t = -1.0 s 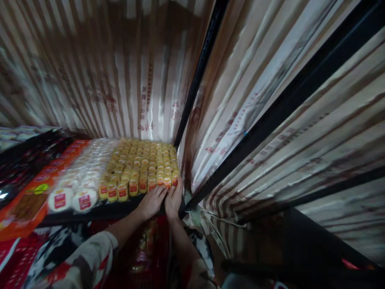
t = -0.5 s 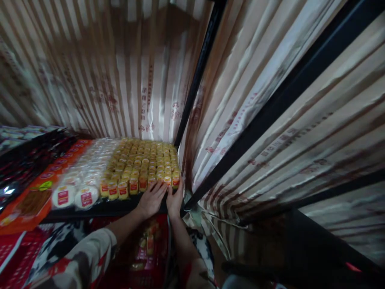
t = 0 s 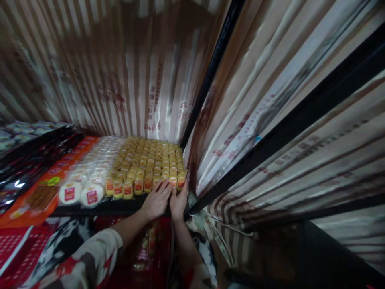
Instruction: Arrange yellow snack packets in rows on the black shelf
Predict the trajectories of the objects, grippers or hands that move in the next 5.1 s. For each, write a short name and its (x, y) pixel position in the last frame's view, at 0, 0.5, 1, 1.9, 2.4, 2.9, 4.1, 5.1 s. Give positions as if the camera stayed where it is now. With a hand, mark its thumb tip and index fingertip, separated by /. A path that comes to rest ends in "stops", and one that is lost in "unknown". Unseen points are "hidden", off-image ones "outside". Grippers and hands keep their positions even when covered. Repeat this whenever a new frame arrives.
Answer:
left hand: (168, 199)/(173, 188) (163, 206)/(166, 193) (166, 203)/(167, 188) (160, 203)/(162, 188) (156, 203)/(161, 188) (157, 199)/(154, 185) (155, 199)/(157, 187) (126, 204)/(131, 190)
right hand: (176, 186)/(185, 179) (176, 187)/(185, 178) (174, 186)/(185, 178) (172, 185)/(185, 178) (171, 184)/(185, 178) (171, 184)/(185, 178) (173, 185)/(188, 178) (135, 203)/(133, 186)

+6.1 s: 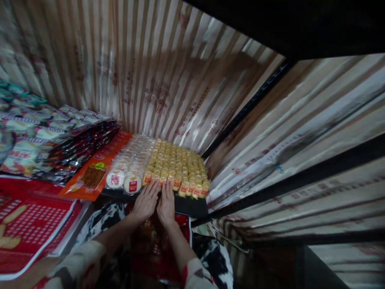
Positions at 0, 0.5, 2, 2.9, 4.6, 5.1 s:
right hand: (163, 198)/(164, 182) (164, 196)/(165, 181) (162, 194)/(163, 181) (167, 197)/(166, 183) (154, 220)/(156, 217) (158, 225)/(155, 222)

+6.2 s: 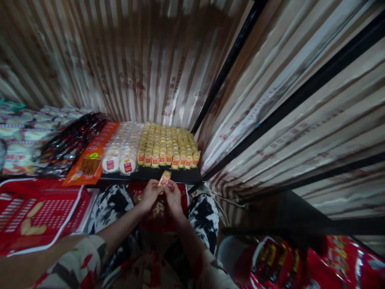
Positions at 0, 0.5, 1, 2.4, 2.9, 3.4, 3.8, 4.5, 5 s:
yellow snack packet with red label: (165, 178) (164, 164) stops
yellow snack packet with red label: hidden hidden hidden hidden hidden hidden (162, 197) (168, 182) (168, 187)
left hand: (164, 186)/(160, 185) (159, 179)/(162, 174) (160, 175)/(164, 169) unknown
right hand: (164, 185)/(166, 181) (166, 170)/(166, 165) (165, 167)/(166, 163) (154, 205)/(152, 207) unknown

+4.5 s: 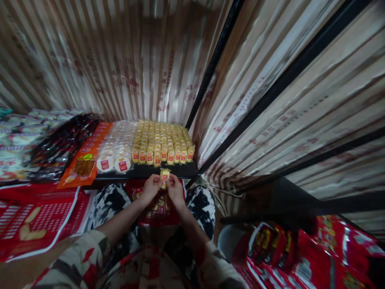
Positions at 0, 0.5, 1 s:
yellow snack packet with red label: (164, 177) (164, 182) (162, 170)
left hand: (162, 181)/(162, 180) (162, 181)/(164, 180) (161, 169)/(163, 162)

